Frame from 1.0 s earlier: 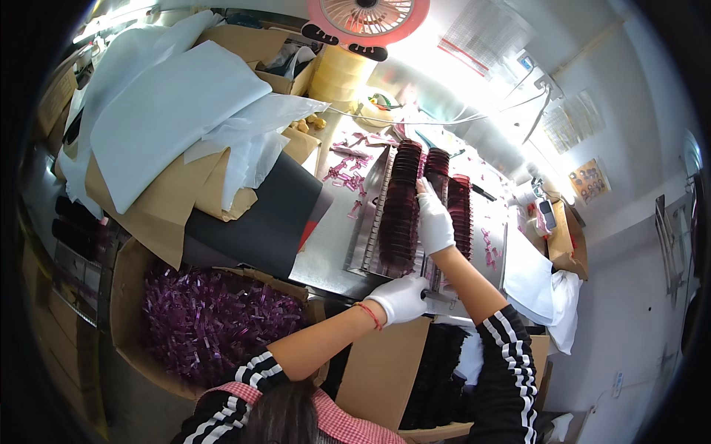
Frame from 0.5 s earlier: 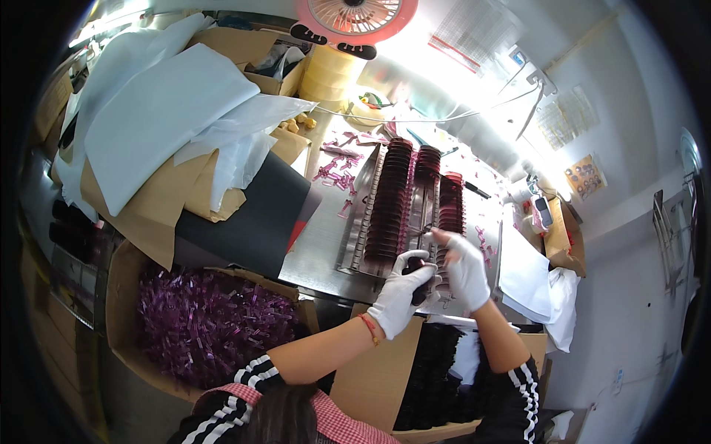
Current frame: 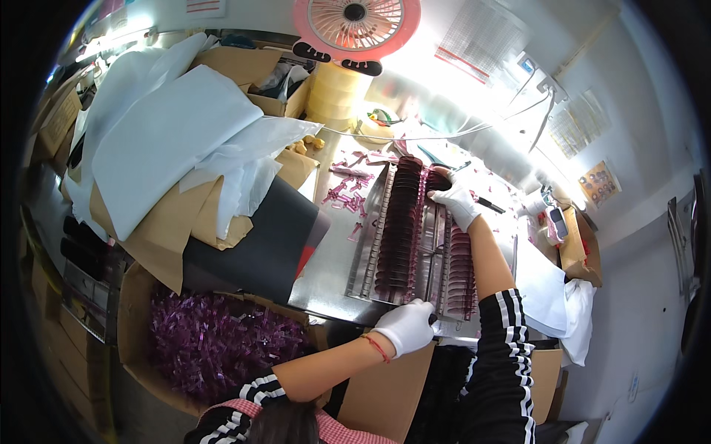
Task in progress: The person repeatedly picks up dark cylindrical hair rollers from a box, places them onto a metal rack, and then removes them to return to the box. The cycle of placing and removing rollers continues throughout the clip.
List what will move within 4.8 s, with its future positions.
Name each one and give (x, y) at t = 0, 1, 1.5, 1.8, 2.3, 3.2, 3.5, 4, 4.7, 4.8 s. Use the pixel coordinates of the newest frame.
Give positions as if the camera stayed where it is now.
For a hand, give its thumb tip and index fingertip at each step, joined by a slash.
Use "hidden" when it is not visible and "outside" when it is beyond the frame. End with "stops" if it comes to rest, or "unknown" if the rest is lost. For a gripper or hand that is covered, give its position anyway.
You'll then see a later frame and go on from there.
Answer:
stack of dark lenses: (431, 319) (424, 302) (418, 305) (398, 295) (429, 330) hidden hidden hidden hidden hidden
stack of dark lenses: (439, 181) (467, 211) hidden hidden hidden hidden hidden hidden hidden hidden
stack of dark lenses: (392, 280) (392, 280) (392, 280) (392, 280) (392, 280) (392, 280) (375, 253) (383, 262) (411, 310) (418, 299)
left hand: (424, 325)/(426, 309) (443, 308)/(439, 278) (423, 295)/(425, 269) (398, 287)/(407, 266) (417, 311)/(424, 285) (376, 325)/(392, 298) (374, 275)/(368, 229) (398, 281)/(388, 272) (392, 290)/(386, 264) (386, 252)/(378, 213)
right hand: (426, 194)/(433, 170) (463, 219)/(461, 196) (442, 183)/(458, 170) (428, 181)/(425, 167) (416, 339)/(436, 293) (469, 404)/(476, 391) (402, 316)/(410, 309) (390, 299)/(398, 303) (398, 315)/(417, 290) (409, 303)/(424, 284)

